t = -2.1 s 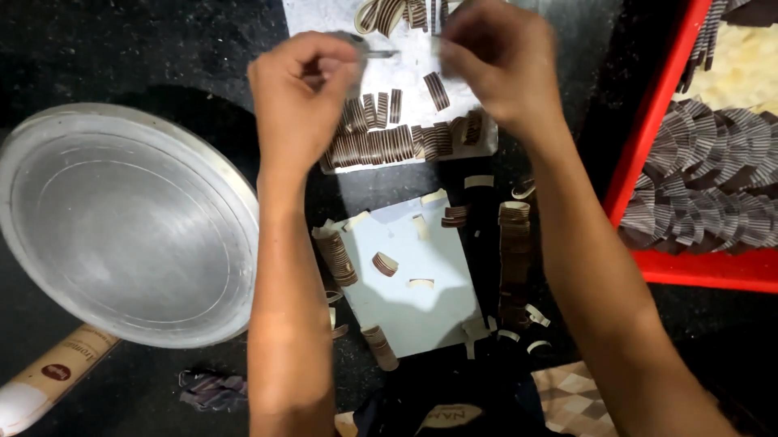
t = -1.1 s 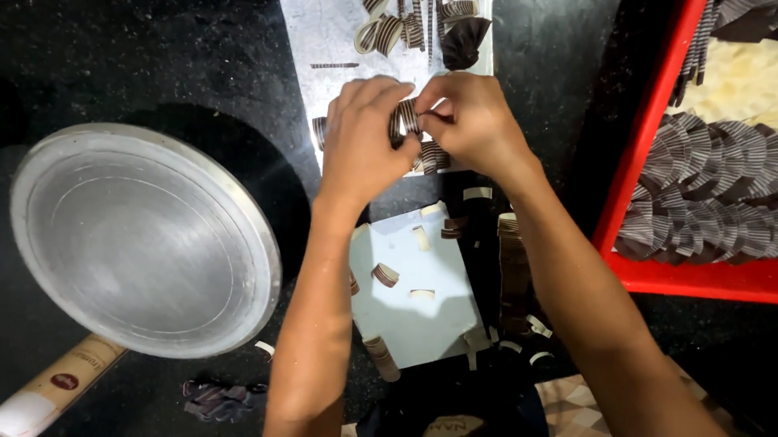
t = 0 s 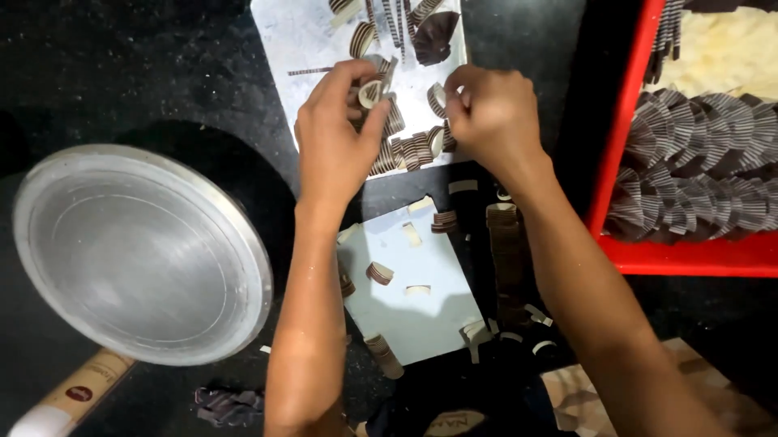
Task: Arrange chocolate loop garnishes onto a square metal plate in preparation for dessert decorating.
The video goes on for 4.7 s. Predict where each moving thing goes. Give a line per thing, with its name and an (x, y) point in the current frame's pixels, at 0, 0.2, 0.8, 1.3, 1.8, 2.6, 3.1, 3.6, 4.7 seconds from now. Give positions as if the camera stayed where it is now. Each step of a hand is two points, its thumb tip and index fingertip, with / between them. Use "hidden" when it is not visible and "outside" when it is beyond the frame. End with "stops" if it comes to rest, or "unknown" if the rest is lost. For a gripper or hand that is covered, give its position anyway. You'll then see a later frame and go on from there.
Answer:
striped chocolate loop: (372, 92) (390, 97) (421, 101) (423, 108) (412, 112) (396, 119) (392, 121) (392, 121) hidden
striped chocolate loop: (438, 100) (440, 99) (440, 99) (450, 92) (460, 84) (423, 106) (411, 117) (411, 117) hidden
striped chocolate loop: (361, 39) (361, 39) (361, 39) (361, 39) (361, 39) (361, 39) (361, 39) (374, 55) (436, 112)
striped chocolate loop: (424, 11) (424, 11) (424, 11) (424, 11) (424, 11) (424, 11) (424, 11) (450, 23) (470, 102)
left hand: (383, 102)/(369, 67) (399, 108)/(392, 73) (407, 108)/(429, 80) (418, 122)/(428, 87) (434, 115)/(427, 75) (407, 138)/(406, 77) (394, 113)/(385, 77) (370, 74)/(370, 50) (441, 129)/(449, 79)
right hand: (452, 91)/(451, 85) (453, 82)/(450, 71) (489, 58)/(490, 40) (439, 101)/(441, 77) (455, 93)/(456, 74) (439, 106)/(424, 87) (426, 88)/(418, 73) (457, 49)/(461, 27) (469, 96)/(467, 82)

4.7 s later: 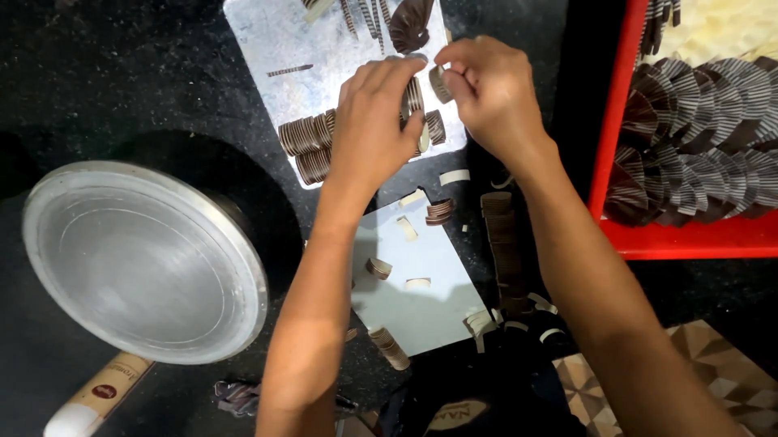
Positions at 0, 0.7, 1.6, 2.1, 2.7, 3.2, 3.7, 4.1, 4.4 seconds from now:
striped chocolate loop: (412, 97) (414, 99) (399, 102) (390, 103) (390, 103) hidden hidden hidden hidden
striped chocolate loop: (440, 84) (412, 95) (412, 95) (412, 95) (412, 95) hidden hidden hidden hidden
striped chocolate loop: outside outside outside outside (361, 29) (403, 78) (430, 87) (435, 89) (466, 94)
left hand: (419, 114)/(421, 61) (418, 130)/(417, 68) (428, 150)/(416, 69) (355, 63)/(331, 2) (351, 43)/(357, 9) (385, 76)/(406, 54) (410, 81)/(435, 60) (416, 84)/(442, 64) (441, 99)/(470, 56)
right hand: (446, 77)/(442, 62) (441, 93)/(436, 80) (441, 112)/(440, 92) (443, 71)/(446, 69) (462, 12)/(466, 8) (454, 111)/(454, 104) (452, 104)/(447, 88) (452, 103)/(460, 94) (470, 113)/(480, 96)

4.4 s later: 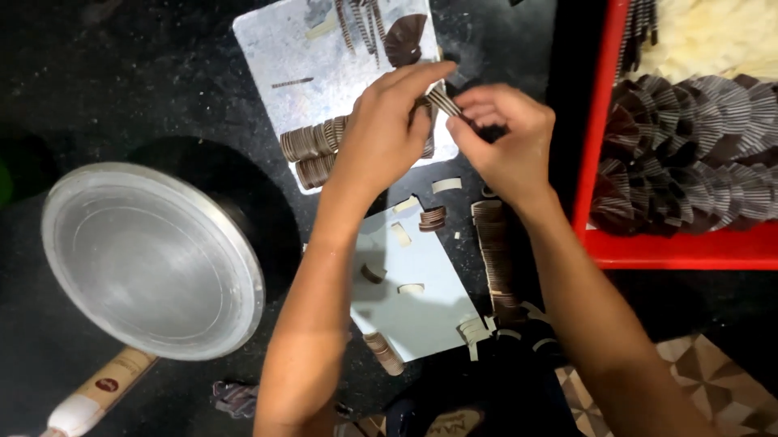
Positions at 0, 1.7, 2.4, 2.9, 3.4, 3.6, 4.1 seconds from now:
dark chocolate fan: (405, 40) (405, 40) (405, 40) (405, 40) (405, 40) (405, 40) (422, 38)
bunch of striped chocolate sticks: (361, 25) (344, 4) outside hidden hidden hidden hidden
left hand: (420, 106)/(446, 66) (267, 52)/(268, 35) (304, 67)/(293, 43) (308, 80)/(300, 43) (273, 65)/(276, 57) (285, 82)/(274, 58) (279, 82)/(274, 72)
right hand: (451, 119)/(460, 103) outside outside unknown

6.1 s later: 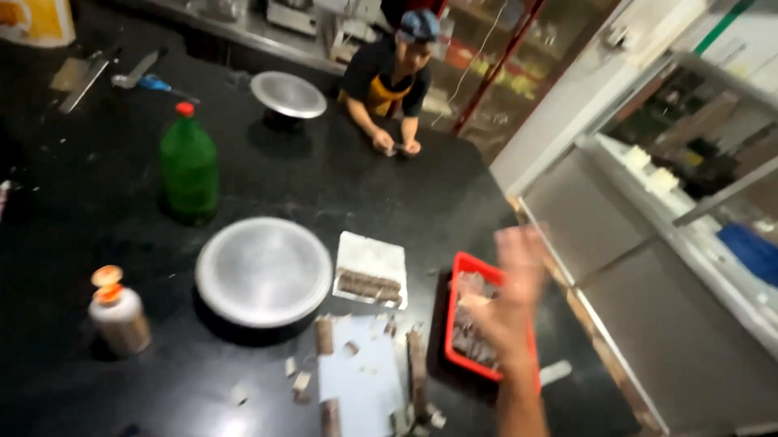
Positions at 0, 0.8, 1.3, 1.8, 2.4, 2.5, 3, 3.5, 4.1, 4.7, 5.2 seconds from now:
square metal plate: (370, 269) (370, 269) (370, 269) (370, 269) (370, 269) (370, 269) (370, 269) (370, 269) (394, 283) (423, 384) (424, 416)
short stack of striped chocolate loops: (325, 335) (325, 335) (325, 335) (325, 335) (343, 323) (341, 329) (349, 356) stops
right hand: (475, 286)/(503, 250) (739, 406)/(748, 395) (635, 369)/(655, 364) (438, 352)/(445, 331) (354, 333)/(353, 331) (355, 331)/(350, 329) (401, 320)/(403, 311) (446, 278)/(441, 279) (454, 275)/(439, 276) (515, 373)/(484, 376) outside

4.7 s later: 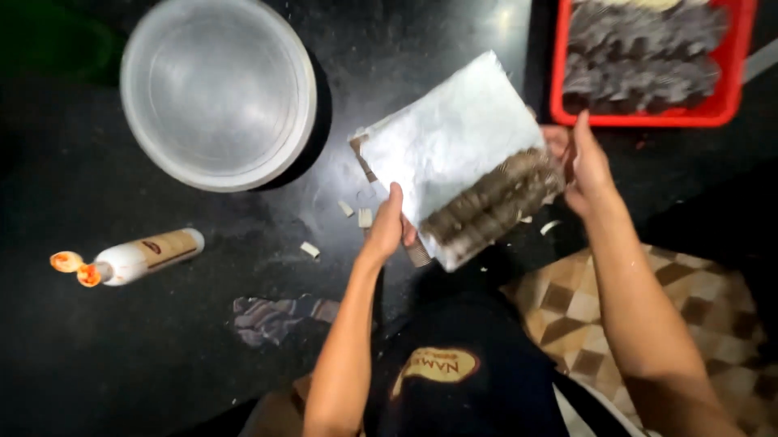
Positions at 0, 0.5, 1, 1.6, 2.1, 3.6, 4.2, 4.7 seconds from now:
square metal plate: (459, 164) (474, 211) (475, 234) (482, 256) (475, 265) (452, 289) (461, 275) (451, 254)
short stack of striped chocolate loops: (417, 252) (417, 252) (417, 252) (417, 252) (388, 277) (394, 287) (402, 262) (449, 234)
left hand: (391, 189)/(409, 224) (417, 263)/(444, 289) (442, 308)/(461, 328) (372, 332)/(361, 316) (394, 293)/(369, 272) (399, 304)/(372, 272) (431, 274)/(397, 237) (475, 227)/(446, 194)
right hand: (583, 118)/(535, 136) (608, 266)/(555, 241) (559, 225)/(519, 226) (520, 206)/(493, 222) (516, 214)/(489, 229) (498, 240)/(475, 251) (517, 220)/(491, 227) (530, 200)/(493, 211)

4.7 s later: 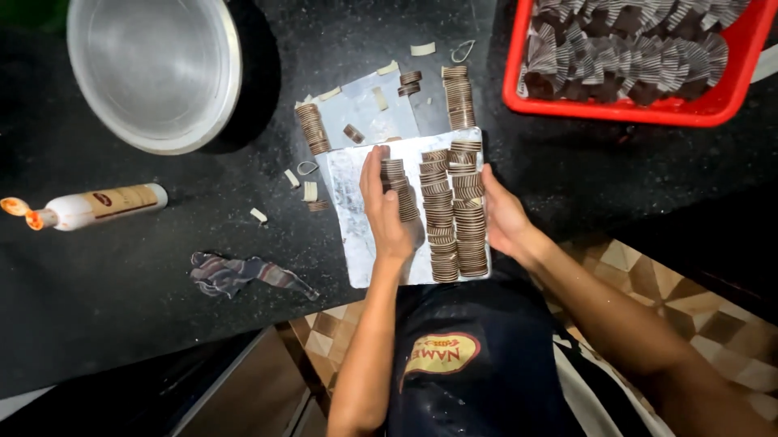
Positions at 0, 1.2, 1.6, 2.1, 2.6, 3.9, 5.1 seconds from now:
square metal plate: (407, 209) (434, 168) (437, 175) (425, 195) (404, 201) (351, 154) (365, 199)
short stack of striped chocolate loops: (399, 189) (374, 154) (374, 158) (373, 175) (357, 184) (273, 111) (292, 181)
short stack of striped chocolate loops: (312, 127) (312, 127) (312, 127) (312, 127) (312, 127) (284, 136) (279, 180)
striped chocolate loop: (353, 134) (353, 134) (335, 157) (365, 190) (396, 213) (362, 167) (371, 209)
left hand: (389, 191)/(377, 149) (330, 171)/(310, 149) (328, 168)/(312, 143) (365, 200)/(337, 174) (402, 223)/(360, 191) (265, 135)/(259, 110) (261, 197)/(250, 159)
right hand: (486, 167)/(447, 172) (501, 134)/(466, 134) (502, 141)/(470, 140) (488, 157)/(455, 160) (470, 163)/(434, 168) (404, 105)/(380, 120) (427, 146)/(395, 157)

